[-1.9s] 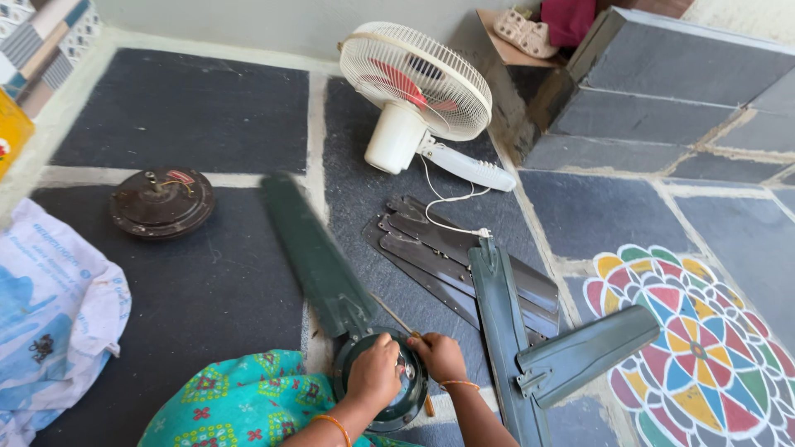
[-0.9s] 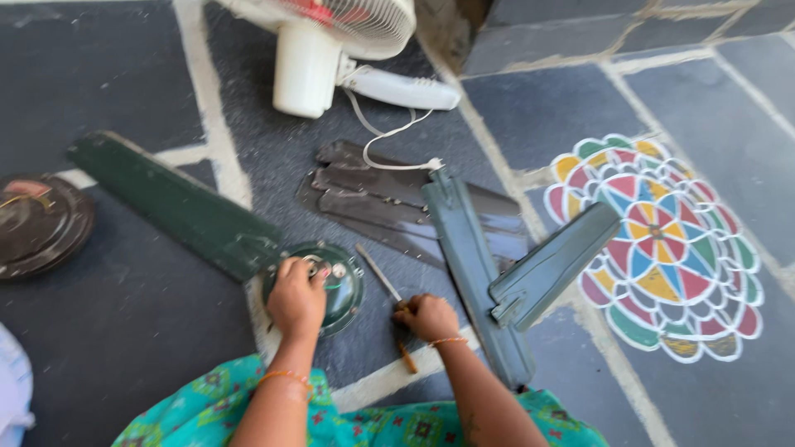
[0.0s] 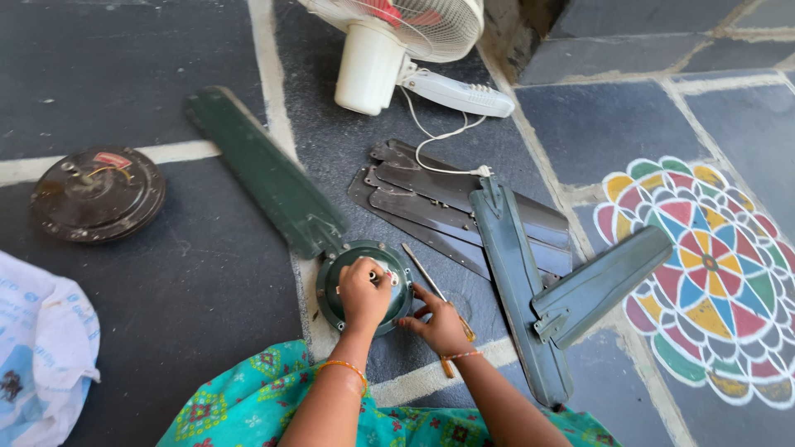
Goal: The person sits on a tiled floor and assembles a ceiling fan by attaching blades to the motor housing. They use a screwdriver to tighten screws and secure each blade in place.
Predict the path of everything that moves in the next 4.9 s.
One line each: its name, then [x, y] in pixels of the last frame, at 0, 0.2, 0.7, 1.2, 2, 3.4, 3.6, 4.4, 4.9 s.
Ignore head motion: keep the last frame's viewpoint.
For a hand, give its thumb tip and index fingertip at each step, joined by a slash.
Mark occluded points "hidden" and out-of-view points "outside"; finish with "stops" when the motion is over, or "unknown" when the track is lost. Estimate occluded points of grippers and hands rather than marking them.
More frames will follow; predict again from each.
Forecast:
dark green fan blade: [602, 286] [602, 286] [602, 286] [602, 286] [609, 269] [613, 265] [584, 292] [533, 298] [518, 296]
left hand: [388, 276]/[380, 277] [389, 277]/[380, 278] [389, 276]/[380, 275] [387, 270]/[383, 270] [386, 264]/[381, 262] [392, 272]/[379, 258] [372, 295]/[355, 275] [363, 326]/[303, 276] [366, 329]/[301, 278]
right hand: [402, 325]/[415, 284] [393, 327]/[413, 292] [389, 335]/[409, 305] [414, 325]/[430, 291] [584, 301]/[591, 324] [577, 281]/[582, 289] [534, 283]/[536, 292] [483, 312]/[488, 313] [473, 311]/[477, 311]

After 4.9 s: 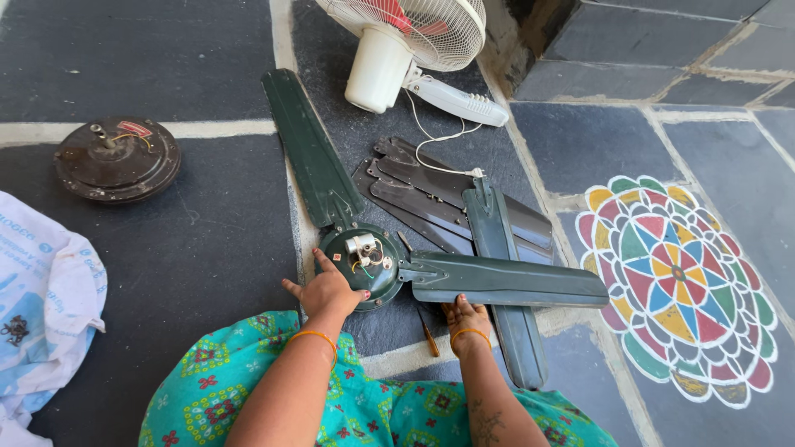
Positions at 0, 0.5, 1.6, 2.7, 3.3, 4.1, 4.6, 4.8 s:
dark green fan blade: [504, 281] [501, 279] [493, 278] [488, 276] stops
left hand: [367, 297]/[310, 248] [369, 298]/[312, 247] [368, 296]/[316, 242] [364, 294]/[316, 239] [388, 241]/[337, 188] [383, 237]/[350, 197] [418, 323]/[418, 306] [418, 324]/[415, 301]
right hand: [462, 294]/[466, 295] [461, 292]/[465, 293] [462, 294]/[460, 297] [463, 296]/[454, 299] [482, 249]/[479, 253] [458, 219]/[461, 215] [464, 250]/[461, 246] [436, 260]/[436, 252]

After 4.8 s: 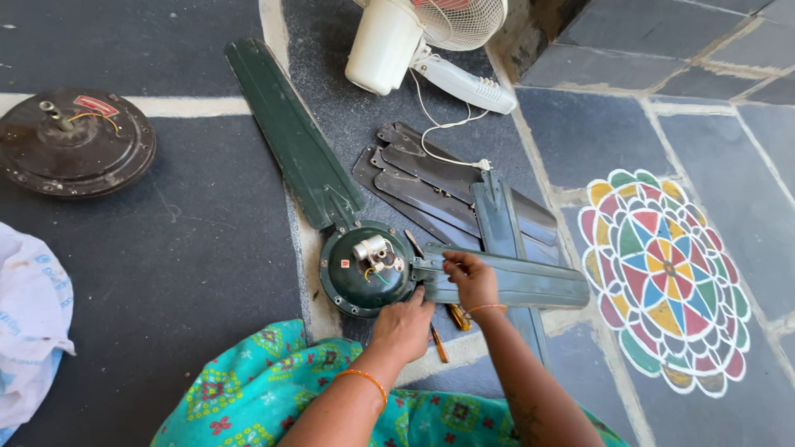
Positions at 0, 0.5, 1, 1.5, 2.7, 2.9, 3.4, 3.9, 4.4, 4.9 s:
left hand: [428, 337]/[425, 311] [423, 331]/[423, 305] [421, 335]/[419, 303] [420, 333]/[417, 303] [423, 332]/[419, 303] [426, 333]/[423, 304] [435, 322]/[437, 301] [435, 324]/[437, 297] [432, 322]/[434, 294] [429, 314]/[429, 294]
right hand: [446, 265]/[446, 256] [426, 260]/[426, 252] [422, 261]/[421, 256] [422, 266]/[414, 260] [464, 290]/[475, 291] [471, 314]/[481, 317] [470, 299]/[459, 300] [458, 293]/[449, 290] [458, 295]/[451, 291] [462, 294]/[458, 298]

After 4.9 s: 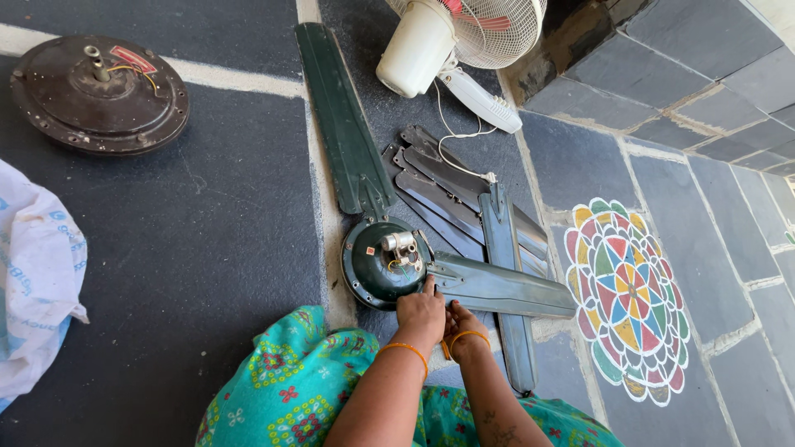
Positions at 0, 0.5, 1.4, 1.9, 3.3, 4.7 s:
green ceiling fan motor with one blade attached: [385, 258] [385, 258] [385, 258] [378, 257] [360, 267] [354, 248]
left hand: [435, 314]/[434, 296] [431, 318]/[433, 294] [445, 274]/[443, 254] [404, 250]/[392, 229] [399, 255]/[384, 231] [449, 292]/[448, 275]
right hand: [456, 301]/[453, 304] [450, 309]/[445, 316] [430, 253]/[427, 249] [427, 277]/[428, 275] [409, 242]/[413, 239] [505, 301]/[501, 298]

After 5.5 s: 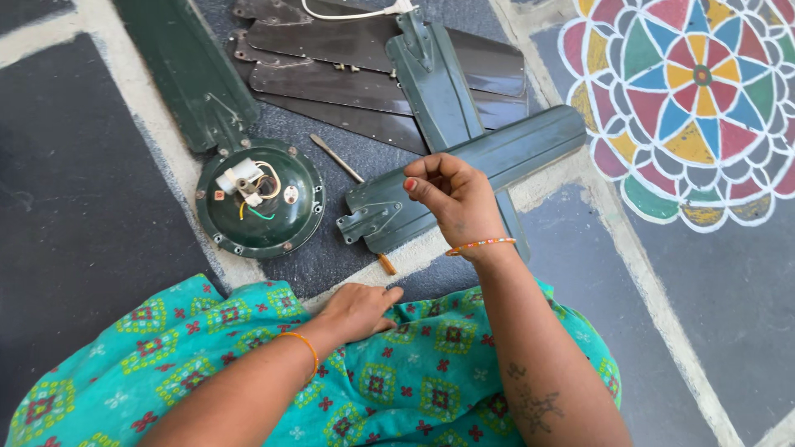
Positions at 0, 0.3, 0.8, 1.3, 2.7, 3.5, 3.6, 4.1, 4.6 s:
green ceiling fan motor with one blade attached: [260, 195] [260, 195] [260, 195] [260, 195] [260, 195] [253, 195] [251, 192] [249, 188] [243, 193]
dark green fan blade: [466, 176] [466, 176] [466, 176] [466, 176] [466, 176] [452, 195] [451, 195] [456, 190] [447, 181]
left hand: [391, 327]/[395, 296] [388, 306]/[384, 303] [339, 273]/[342, 263] [304, 261]/[312, 254] [302, 260]/[310, 252] [181, 201]/[191, 208] [183, 201]/[196, 209] [176, 205]/[194, 211] [172, 208]/[191, 214]
right hand: [409, 184]/[410, 176] [407, 190]/[408, 179] [374, 237]/[375, 217] [321, 288]/[319, 273] [296, 293]/[292, 278] [399, 247]/[429, 233] [402, 237]/[426, 234] [410, 223]/[431, 232] [386, 204]/[391, 210]

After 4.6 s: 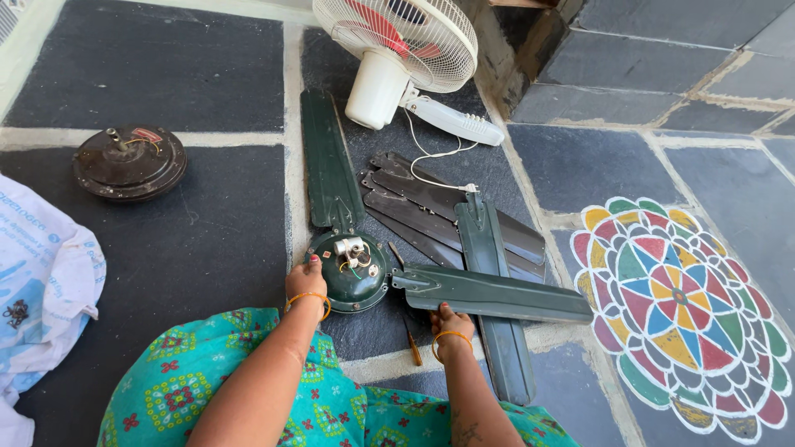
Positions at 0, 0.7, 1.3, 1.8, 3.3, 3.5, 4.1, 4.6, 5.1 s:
dark green fan blade: [492, 294] [492, 292] [493, 292] [496, 277] [477, 258] stops
left hand: [317, 255]/[318, 265] [322, 259]/[321, 275] [332, 269]/[331, 285] [327, 264]/[326, 280] [371, 256]/[381, 272] [371, 261]/[385, 273] [407, 276]/[407, 284] [419, 282]/[414, 283] [418, 280]/[414, 283]
right hand: [443, 302]/[444, 309] [437, 303]/[437, 309] [437, 300]/[437, 307] [443, 287]/[444, 294] [422, 263]/[421, 254] [379, 277]/[381, 264] [414, 258]/[415, 255] [404, 250]/[402, 245] [403, 253]/[400, 248]

